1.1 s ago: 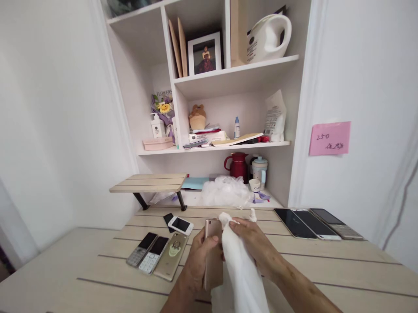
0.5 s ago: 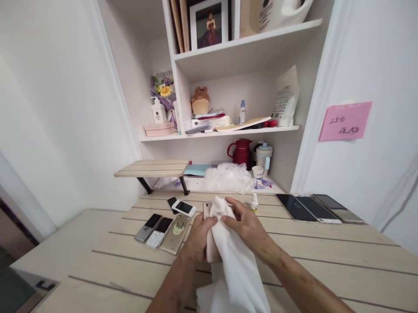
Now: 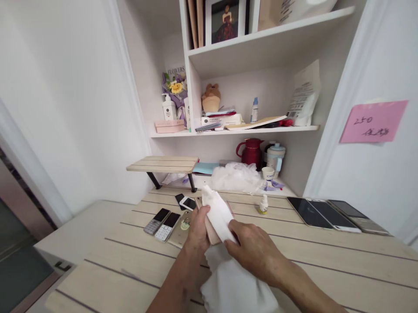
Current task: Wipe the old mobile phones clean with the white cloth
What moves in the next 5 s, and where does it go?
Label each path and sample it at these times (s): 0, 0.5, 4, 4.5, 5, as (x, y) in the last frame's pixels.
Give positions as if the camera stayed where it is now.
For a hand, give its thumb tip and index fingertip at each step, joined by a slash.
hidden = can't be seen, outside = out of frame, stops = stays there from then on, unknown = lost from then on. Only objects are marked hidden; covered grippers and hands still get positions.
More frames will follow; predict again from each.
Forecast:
rose gold smartphone: (210, 226) (205, 224) hidden hidden (217, 186)
white cloth: (229, 265) (227, 270) hidden hidden (242, 215)
right hand: (230, 240)/(232, 242) (228, 261)/(233, 258) unknown

